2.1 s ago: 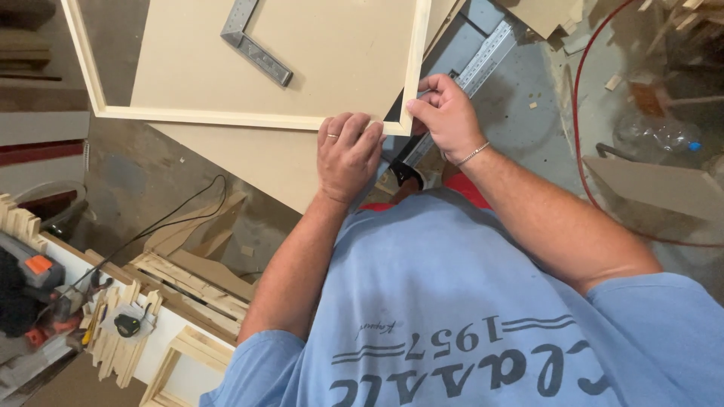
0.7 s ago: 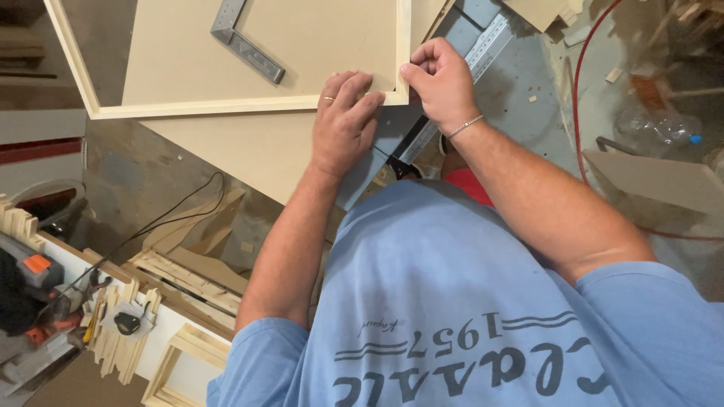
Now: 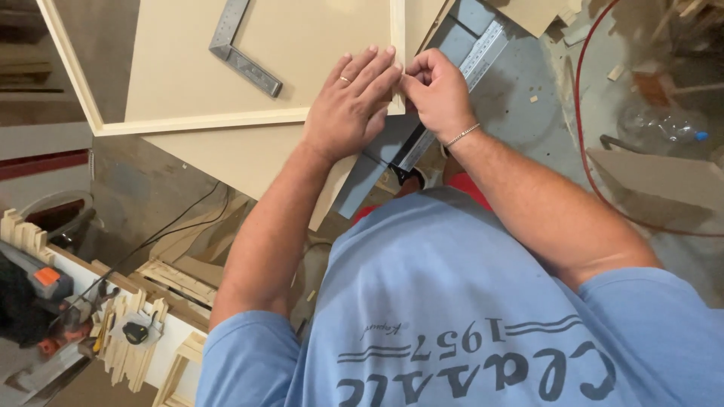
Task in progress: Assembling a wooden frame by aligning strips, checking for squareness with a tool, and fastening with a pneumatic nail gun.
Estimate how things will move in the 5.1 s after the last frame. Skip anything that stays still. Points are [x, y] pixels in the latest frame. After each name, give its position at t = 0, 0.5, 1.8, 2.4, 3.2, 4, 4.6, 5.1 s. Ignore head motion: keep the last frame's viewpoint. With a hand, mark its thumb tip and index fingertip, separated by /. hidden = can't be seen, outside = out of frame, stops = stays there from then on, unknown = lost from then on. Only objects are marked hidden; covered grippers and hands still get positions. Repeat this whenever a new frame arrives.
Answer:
light wooden frame: [231, 59] [235, 50] [236, 58] [238, 59] [235, 61] [244, 42] [234, 55] [233, 70]
left hand: [382, 104]/[399, 69] [387, 112]/[400, 61] [398, 119]/[399, 61] [397, 115]/[399, 62] [397, 119]/[404, 68] [404, 111]/[406, 65] [400, 120]/[404, 66] [396, 116]/[402, 67]
right hand: [398, 76]/[411, 78] [400, 77]/[411, 82] [397, 79]/[413, 79] [402, 93]/[411, 106] [399, 92]/[417, 107] [426, 92]/[407, 110] [425, 126]/[418, 125] [399, 150]/[419, 143]

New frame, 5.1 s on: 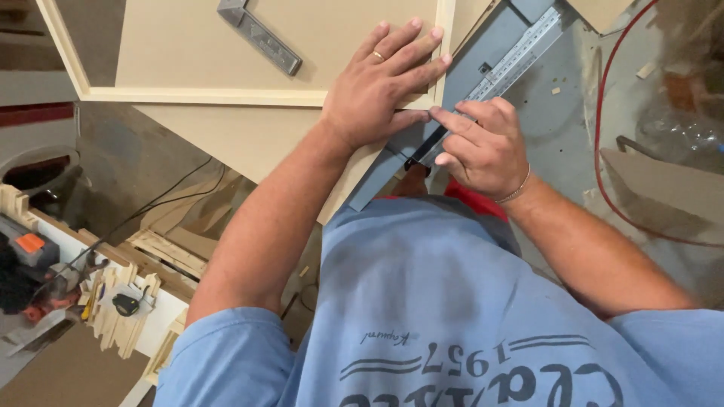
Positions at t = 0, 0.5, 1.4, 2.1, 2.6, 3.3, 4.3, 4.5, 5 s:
light wooden frame: [253, 47] [253, 54] [261, 46] [257, 44] [258, 37] [252, 22] outside outside outside
teal and silver pneumatic nail gun: hidden hidden hidden hidden hidden hidden outside [673, 101] [531, 145]
left hand: [431, 115]/[448, 61] [427, 123]/[450, 60] [425, 120]/[448, 61] [427, 121]/[448, 61] [424, 120]/[448, 60] [417, 111]/[447, 62] [413, 102]/[441, 61] [417, 105]/[444, 60] [427, 100]/[445, 61]
right hand: [441, 163]/[458, 152] [447, 128]/[459, 130] [436, 110]/[449, 112] [438, 98]/[461, 107] [436, 116]/[459, 112] [507, 42]/[520, 86] outside [637, 115]/[664, 96] [527, 150]/[508, 143]

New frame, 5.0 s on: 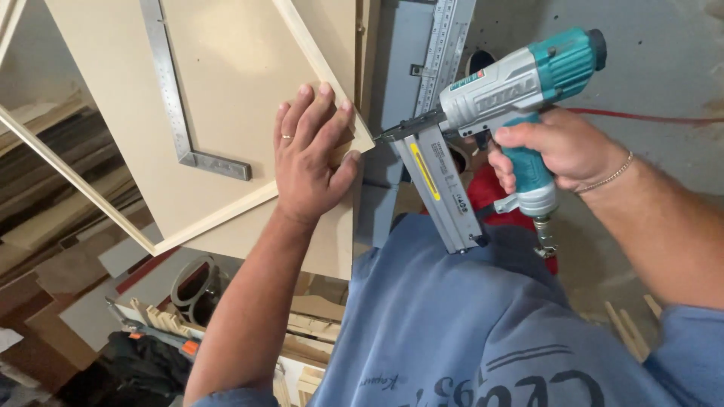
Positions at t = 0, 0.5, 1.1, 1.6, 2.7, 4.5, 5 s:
light wooden frame: [175, 96] [181, 86] [185, 91] [184, 92] [189, 87] [168, 71] [166, 45]
teal and silver pneumatic nail gun: [503, 127] [490, 123] [485, 127] [486, 126] [479, 129] hidden hidden
right hand: [499, 137]/[478, 136] [486, 136]/[471, 142] [480, 142]/[466, 150] [480, 140]/[456, 151] [476, 143]/[477, 163] unknown

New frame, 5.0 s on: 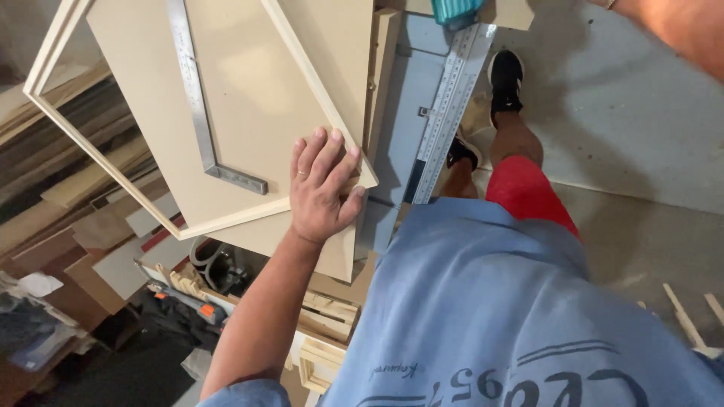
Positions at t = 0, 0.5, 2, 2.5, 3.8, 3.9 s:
light wooden frame: [192, 93] [167, 93] [178, 166] [227, 167] [265, 158] [265, 160]
left hand: [366, 187]/[361, 147] [361, 191]/[356, 150] [358, 202]/[345, 188] [322, 225]/[305, 218] [362, 203]/[304, 208] [362, 202]/[304, 208]

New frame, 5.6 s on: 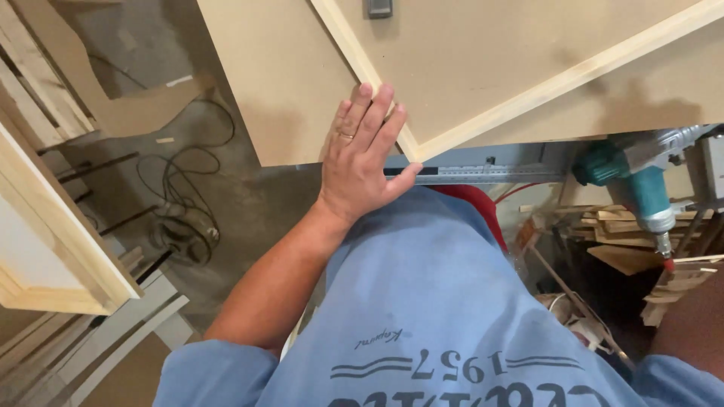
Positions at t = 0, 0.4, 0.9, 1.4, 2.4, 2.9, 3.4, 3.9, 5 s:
light wooden frame: [481, 40] [463, 38] [454, 41] [454, 47] [454, 46] [452, 48] [452, 49] [453, 49] outside
knife with teal handle: hidden [484, 125] [468, 122] [464, 125] [476, 121] [472, 115] [467, 123] [466, 127] outside
right hand: [701, 167]/[692, 151] [515, 126]/[498, 106] [493, 120]/[473, 105] [488, 121]/[468, 112] [501, 118]/[484, 105] [491, 112]/[479, 100] [487, 120]/[474, 108] [489, 121]/[473, 114] outside

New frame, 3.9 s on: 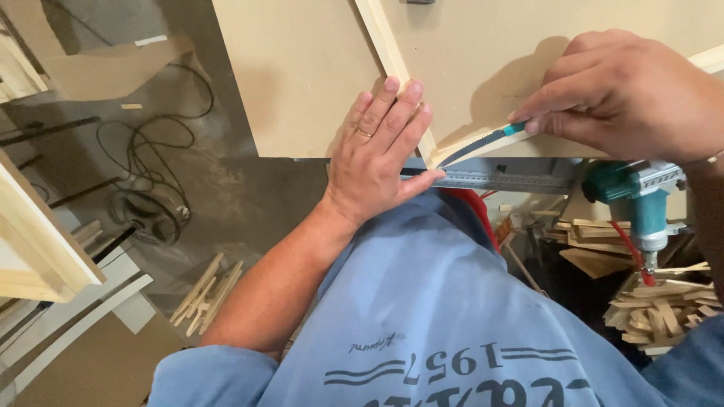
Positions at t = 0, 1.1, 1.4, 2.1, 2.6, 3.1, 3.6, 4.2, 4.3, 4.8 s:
light wooden frame: [507, 43] outside outside outside outside outside outside outside outside outside
knife with teal handle: [505, 131] outside outside outside outside outside outside hidden hidden hidden
left hand: [450, 168]/[431, 107] [458, 167]/[441, 110] [459, 167]/[444, 110] [404, 159]/[401, 129] [310, 112]/[316, 98] [243, 36]/[253, 19] [435, 178]/[454, 168] [489, 179]/[502, 165] [488, 178]/[502, 163] [494, 171]/[501, 161]
right hand: [535, 128]/[518, 118] outside outside outside [614, 132]/[633, 127] [539, 137]/[551, 143] [538, 151]/[533, 146] [523, 149]/[517, 150] [525, 147]/[518, 147] [505, 151]/[501, 154]

